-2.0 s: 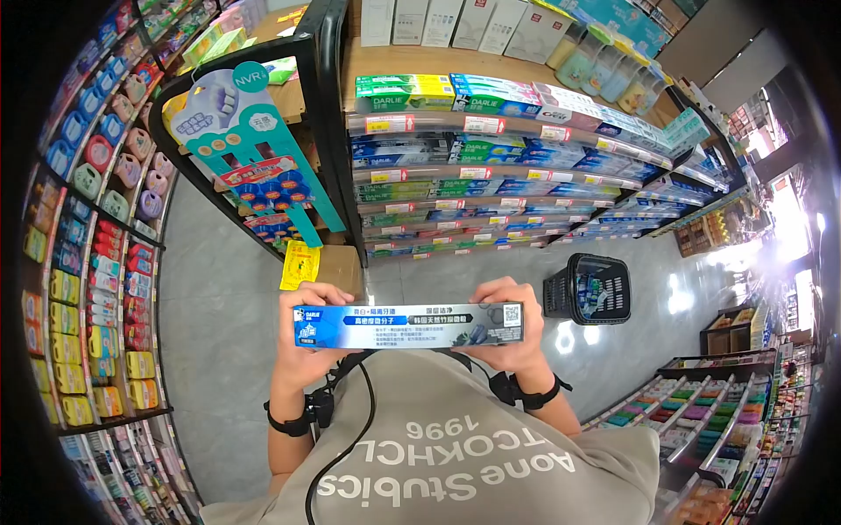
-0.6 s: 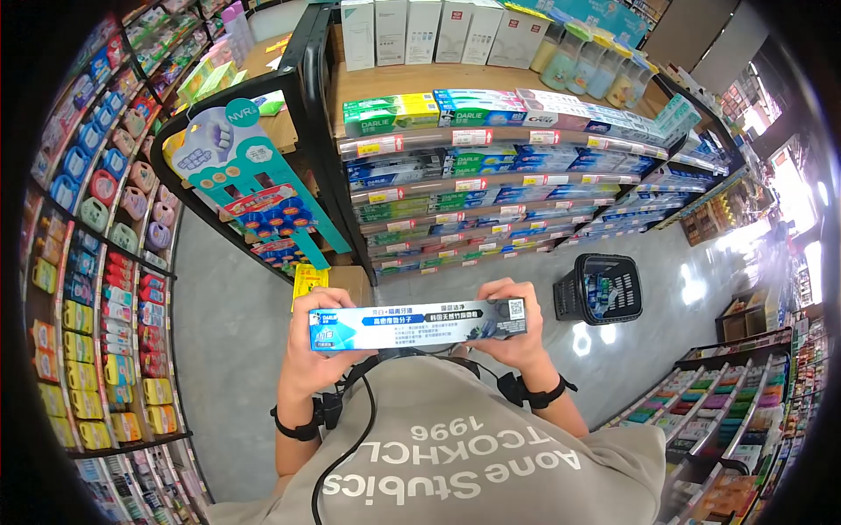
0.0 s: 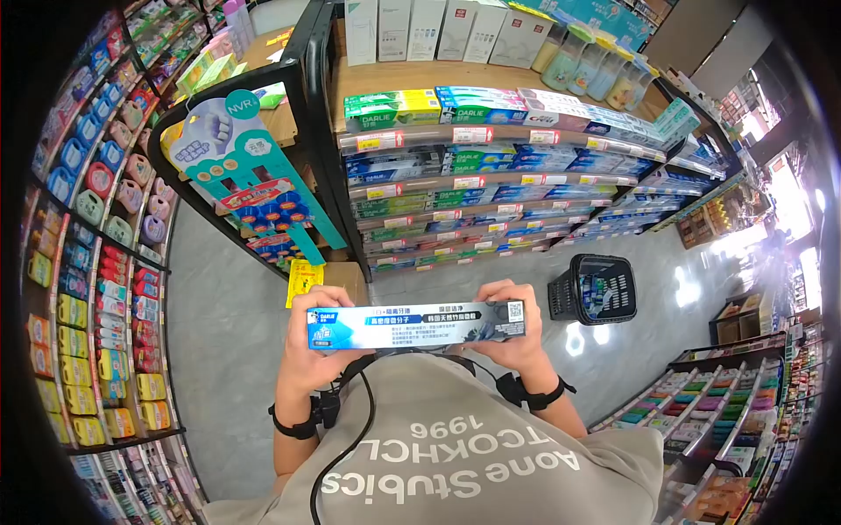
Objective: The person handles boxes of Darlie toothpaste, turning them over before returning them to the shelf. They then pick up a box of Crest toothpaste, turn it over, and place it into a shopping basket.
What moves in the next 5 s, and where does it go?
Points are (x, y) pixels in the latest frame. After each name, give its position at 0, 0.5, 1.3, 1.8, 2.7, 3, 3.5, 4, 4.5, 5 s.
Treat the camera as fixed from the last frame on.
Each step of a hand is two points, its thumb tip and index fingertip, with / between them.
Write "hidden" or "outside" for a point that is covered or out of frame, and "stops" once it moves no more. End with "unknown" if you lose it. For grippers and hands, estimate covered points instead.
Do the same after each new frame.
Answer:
blue and silver Darlie toothpaste box: (415, 325) (414, 329) (408, 331) (398, 325) (375, 304) (376, 310) (341, 334) (290, 350) (299, 341) (359, 288)
left hand: (374, 349)/(334, 308) (371, 352)/(332, 308) (370, 357)/(330, 315) (359, 352)/(321, 311) (333, 313)/(299, 260) (318, 317)/(304, 270) (299, 359)/(266, 302) (263, 379)/(224, 340) (269, 368)/(243, 339) (328, 317)/(310, 296)
right hand: (456, 343)/(493, 300) (453, 349)/(490, 305) (449, 350)/(483, 305) (440, 344)/(472, 298) (431, 333)/(448, 258) (424, 329)/(441, 286) (391, 338)/(394, 290) (333, 344)/(335, 311) (343, 334)/(351, 304) (402, 279)/(404, 253)

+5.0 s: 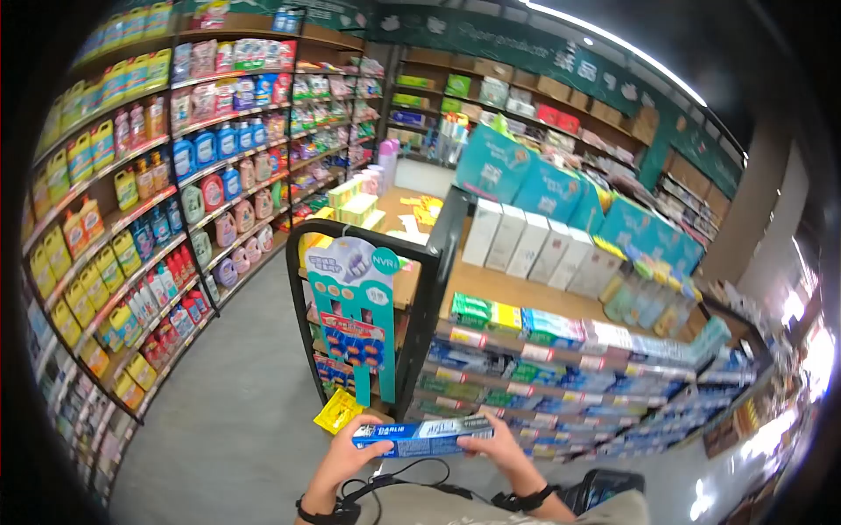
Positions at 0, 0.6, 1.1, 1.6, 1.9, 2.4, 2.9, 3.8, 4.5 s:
blue and silver Darlie toothpaste box: (423, 436) (422, 433) (462, 432) (487, 423) (487, 398) (481, 364) (477, 356) (473, 357) hidden
left hand: (393, 444)/(382, 425) (391, 442)/(380, 422) (431, 437)/(425, 416) (458, 411)/(461, 387) (452, 397)/(464, 370) (446, 362)/(461, 349) (444, 357)/(459, 340) (447, 349)/(451, 342) (375, 467)/(375, 462)
right hand: (458, 441)/(464, 425) (455, 437)/(460, 424) (493, 440)/(501, 430) (529, 428)/(522, 427) (515, 421)/(520, 399) (508, 384)/(510, 363) (501, 370)/(504, 358) (494, 372)/(502, 359) (505, 523)/(507, 519)

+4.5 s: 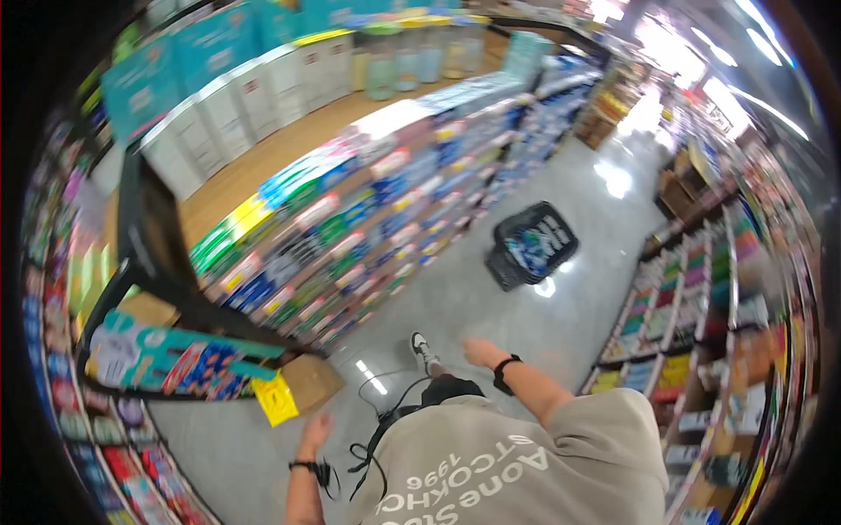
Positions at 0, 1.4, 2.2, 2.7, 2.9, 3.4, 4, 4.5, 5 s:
green and blue Darlie toothpaste box: hidden hidden hidden hidden (534, 250) (535, 236) (489, 295) (413, 469) (344, 388)
left hand: (334, 420)/(330, 414) (428, 336)/(424, 339) (470, 253)/(465, 257) (519, 245)/(514, 248) (537, 207)/(535, 209) (475, 234)/(466, 235) (472, 383)/(451, 377) (402, 517)/(375, 508) (317, 424)/(296, 412)
right hand: (467, 354)/(466, 347) (570, 365)/(566, 370) (563, 260)/(562, 265) (536, 248)/(538, 252) (529, 250)/(537, 250) (537, 241)/(541, 247) (501, 303)/(503, 305) (441, 434)/(409, 434) (368, 359)/(334, 345)

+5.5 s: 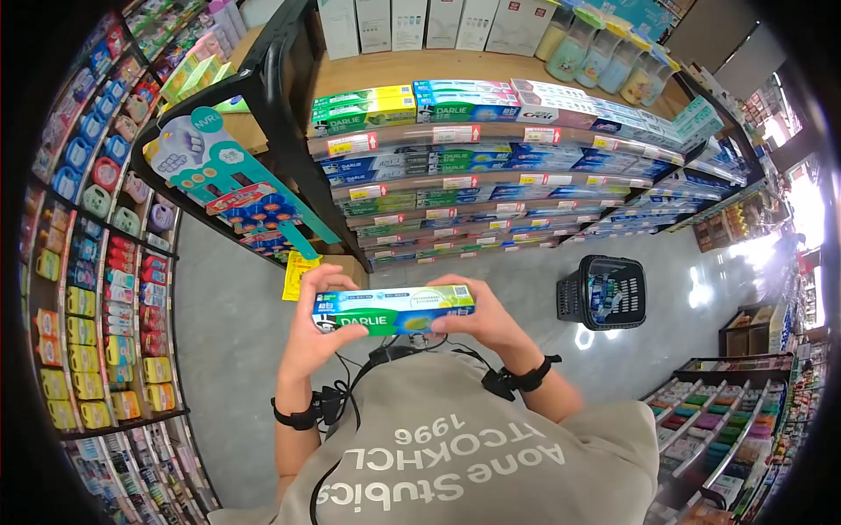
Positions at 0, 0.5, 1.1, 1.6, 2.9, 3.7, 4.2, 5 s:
green and blue Darlie toothpaste box: (393, 310) (382, 387) (439, 406) (559, 385) (604, 351) (627, 338) (627, 339) (631, 325)
left hand: (371, 333)/(337, 266) (358, 403)/(328, 351) (411, 417)/(396, 382) (524, 394)/(538, 362) (575, 358)/(583, 343) (616, 349)/(603, 311) (606, 356)/(609, 318) (621, 329)/(600, 287)
right hand: (432, 328)/(424, 292) (416, 413)/(416, 375) (468, 432)/(477, 398) (574, 407)/(587, 374) (616, 361)/(629, 332) (629, 359)/(650, 325) (633, 358)/(651, 326) (631, 353)/(665, 298)

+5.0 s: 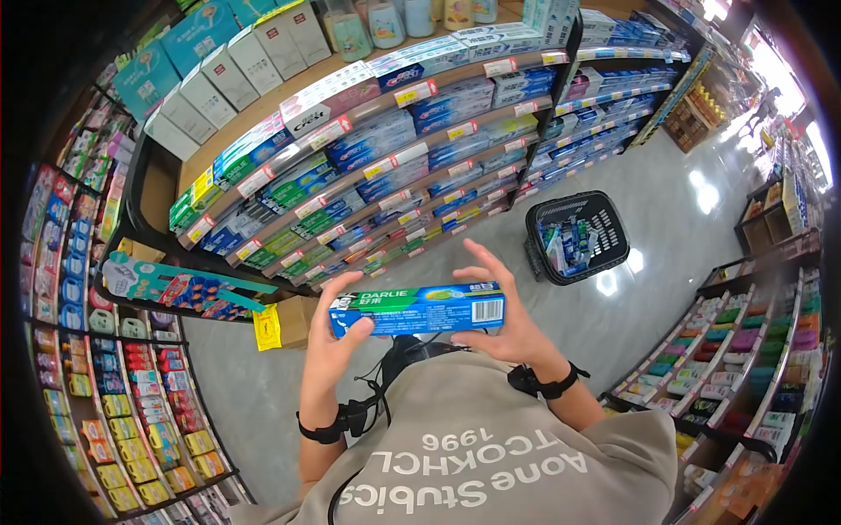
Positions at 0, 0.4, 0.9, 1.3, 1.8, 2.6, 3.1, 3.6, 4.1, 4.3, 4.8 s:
green and blue Darlie toothpaste box: (418, 310) (419, 308) (419, 311) (424, 315) (427, 321) (410, 326) (431, 331) (465, 335) (435, 326) (425, 328) (439, 336)
left hand: (376, 325)/(360, 276) (398, 364)/(346, 270) (411, 370)/(315, 257) unknown
right hand: (454, 342)/(477, 253) (454, 329)/(488, 239) (452, 327)/(490, 230) (462, 357)/(518, 232) (470, 390)/(532, 242) (457, 356)/(497, 242) (473, 344)/(532, 309) (485, 375)/(559, 262) (460, 362)/(539, 246) (453, 368)/(545, 256) (467, 378)/(559, 263)

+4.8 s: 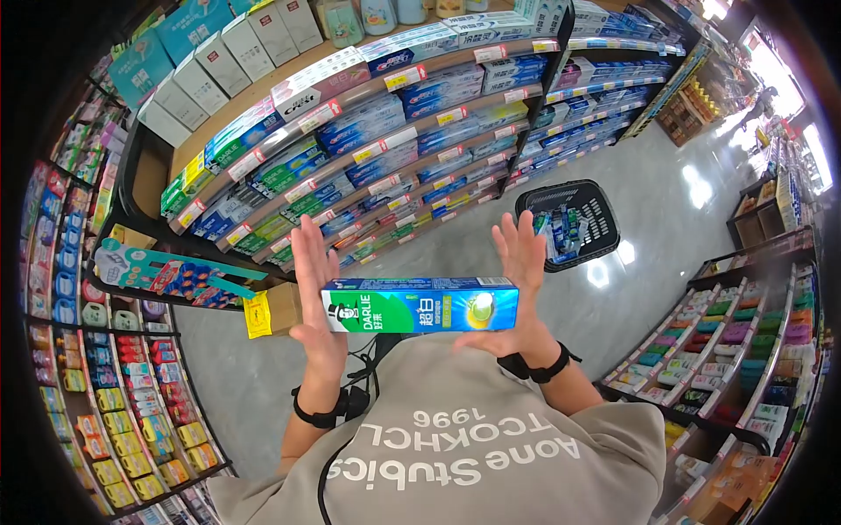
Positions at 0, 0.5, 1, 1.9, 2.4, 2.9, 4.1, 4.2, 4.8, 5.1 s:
green and blue Darlie toothpaste box: (420, 306) (421, 305) (411, 310) (416, 282) (424, 281) (412, 288) (234, 288) (231, 298) (220, 296) (223, 293)
left hand: (287, 338)/(295, 226) (314, 386)/(285, 237) (344, 388)/(267, 291) (299, 273)/(320, 217) (380, 294)/(356, 235) (377, 307)/(376, 277) (233, 310)/(224, 298) (229, 319)/(220, 308) (223, 317)/(214, 312) (225, 312)/(216, 307)
right hand: (452, 353)/(541, 233) (458, 341)/(524, 213) (451, 333)/(494, 208) (452, 302)/(496, 214) (459, 272)/(473, 236) (447, 284)/(451, 251) (283, 186)/(273, 161) (287, 181)/(279, 159) (308, 155)/(314, 144) (319, 152)/(327, 138)

